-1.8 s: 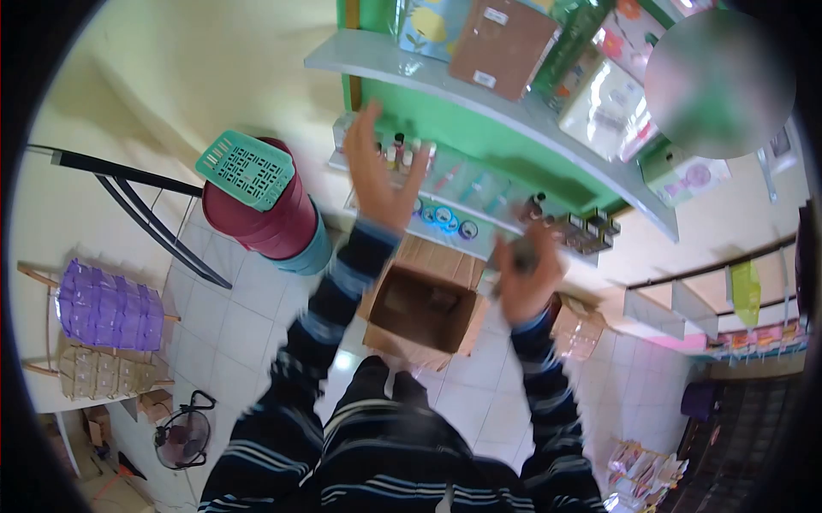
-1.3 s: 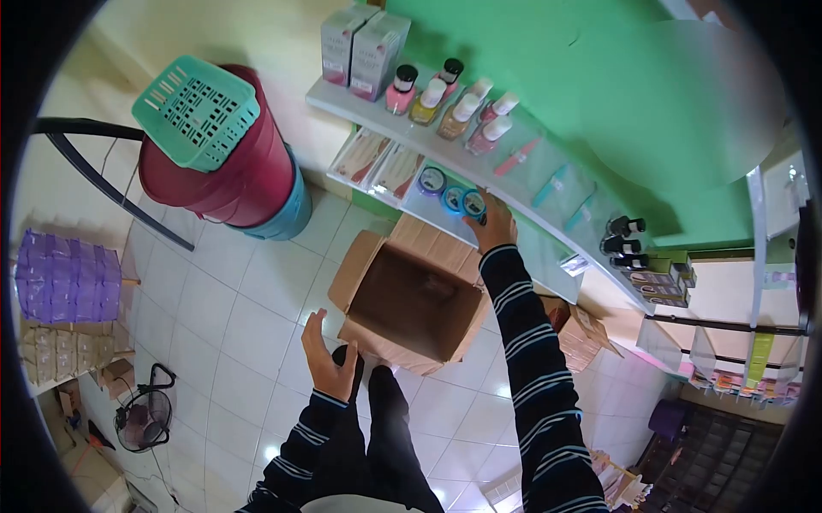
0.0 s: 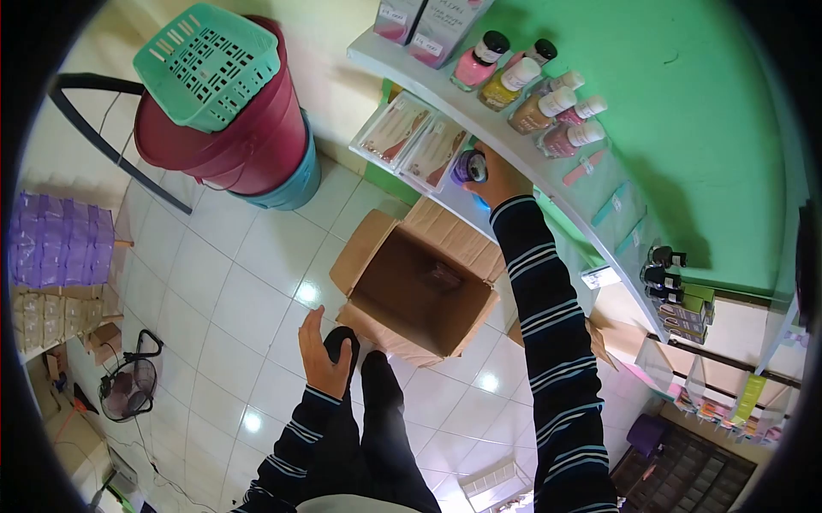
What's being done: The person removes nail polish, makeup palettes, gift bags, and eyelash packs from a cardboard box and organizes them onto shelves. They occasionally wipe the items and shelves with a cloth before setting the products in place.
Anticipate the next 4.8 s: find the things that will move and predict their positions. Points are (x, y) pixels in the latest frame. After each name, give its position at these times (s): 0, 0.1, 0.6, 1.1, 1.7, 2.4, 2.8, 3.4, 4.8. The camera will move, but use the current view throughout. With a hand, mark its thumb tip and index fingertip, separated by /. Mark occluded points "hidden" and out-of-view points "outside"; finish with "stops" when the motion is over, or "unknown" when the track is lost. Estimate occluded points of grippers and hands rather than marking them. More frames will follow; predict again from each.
gray cloth: hidden hidden hidden hidden hidden (483, 346) (478, 327) (562, 265) (557, 263)
clear eyelash pack: hidden hidden hidden (442, 274) (442, 274) (463, 306) (474, 319) (570, 220) (573, 215)
left hand: (345, 341)/(321, 310) (342, 339)/(317, 309) (415, 224)/(364, 177) (379, 353)/(366, 332) (389, 357)/(382, 339) (450, 311)/(457, 302) (460, 314)/(465, 307) (514, 262)/(528, 229) (511, 263)/(522, 228)
right hand: (466, 186)/(478, 148) (469, 186)/(481, 150) (463, 189)/(471, 153) (433, 300)/(438, 286) (436, 295)/(436, 287) (452, 332)/(458, 323) (469, 328)/(493, 315) (586, 242)/(586, 246) (577, 231)/(578, 227)

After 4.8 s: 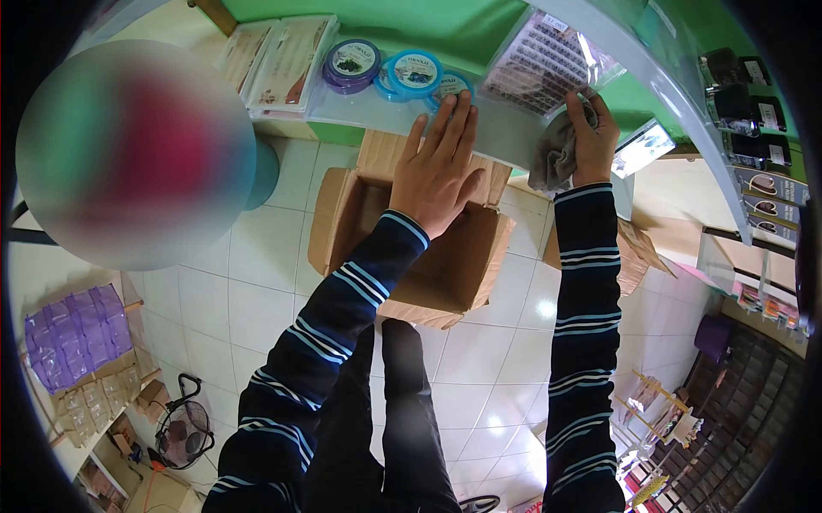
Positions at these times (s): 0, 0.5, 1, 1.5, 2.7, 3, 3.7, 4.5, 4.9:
gray cloth: (557, 150) (562, 165) (453, 113) (459, 130) (434, 147) (423, 143) (432, 139) (430, 130) (429, 128)
blue round jar: (415, 72) (415, 72) (417, 70) (419, 77) (415, 66) (412, 58) (400, 50) stops
blue round jar: (452, 91) (452, 91) (445, 95) (451, 90) (423, 110) (411, 105) (391, 99) stops
left hand: (481, 169)/(473, 110) (459, 157)/(442, 94) (411, 93)/(418, 30) (406, 81)/(438, 50) (407, 76)/(430, 37) (393, 53)/(425, 28) (355, 78)/(374, 26) (346, 84)/(367, 31) (362, 116)/(363, 48)
right hand: (569, 92)/(570, 90) (572, 107)/(588, 102) (437, 111)/(447, 73) (447, 120)/(452, 97) (424, 136)/(431, 111) (408, 130)/(418, 106) (391, 119)/(443, 54) (388, 69)/(426, 37) (389, 71)/(422, 36)

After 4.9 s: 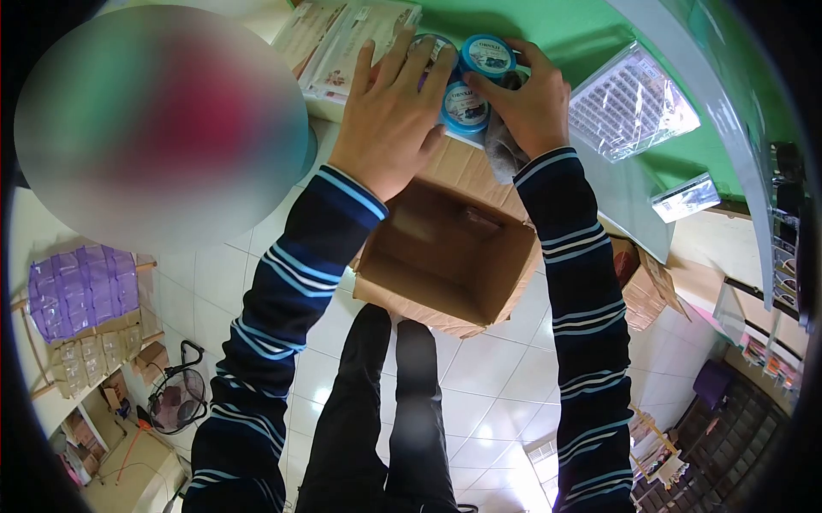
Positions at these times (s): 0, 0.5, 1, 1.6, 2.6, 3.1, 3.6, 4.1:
gray cloth: (502, 144) (537, 181) hidden hidden (648, 165) (651, 164) (594, 235) (596, 255)
pink eyelash pack: hidden hidden (482, 220) (475, 222) (607, 115) (612, 120) (627, 123) (623, 133)
left hand: (438, 118)/(456, 47) (415, 179)/(415, 105) (430, 340)/(425, 316) (428, 339)/(422, 318) (578, 179)/(569, 105) (578, 178)/(570, 110) (575, 169)/(572, 102) (555, 203)/(538, 134)
right hand: (471, 77)/(508, 46) (515, 142)/(553, 108) (481, 250)/(488, 233) (478, 244)/(480, 232) (649, 110)/(659, 96) (647, 109)/(671, 93) (613, 190)/(629, 177) (618, 220)/(636, 212)

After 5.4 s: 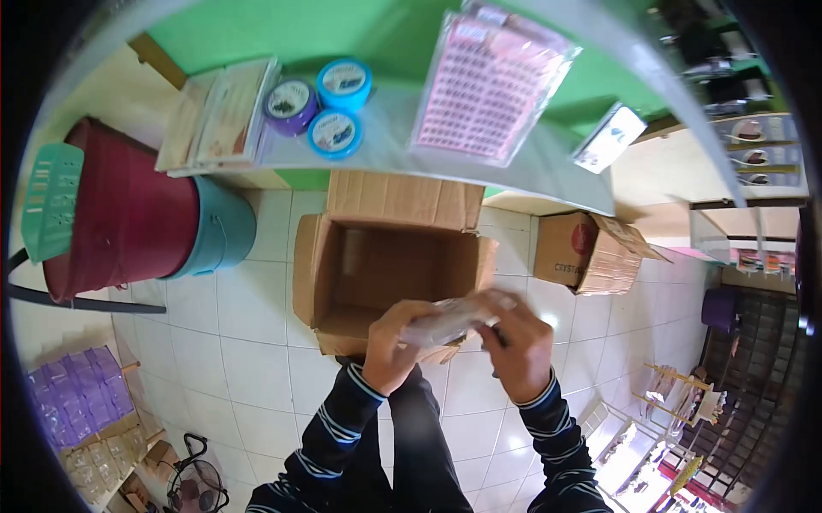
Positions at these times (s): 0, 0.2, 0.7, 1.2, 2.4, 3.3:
gray cloth: (497, 336) (521, 343) (569, 231) (547, 201) (536, 190) (487, 324)
pink eyelash pack: (488, 90) (488, 90) (479, 95) (445, 81) (460, 78) (459, 87)
clear eyelash pack: (452, 321) (545, 259) (620, 147) (578, 121) (565, 111) (561, 109)
left hand: (430, 328)/(423, 303) (496, 295)/(490, 258) (476, 103)/(449, 63) (449, 89)/(434, 60) (534, 139)/(417, 53) (350, 175)/(322, 145)
right hand: (479, 322)/(488, 289) (533, 303)/(559, 272) (608, 191)/(613, 183) (577, 158)/(582, 153) (568, 147)/(578, 142) (527, 279)/(520, 273)

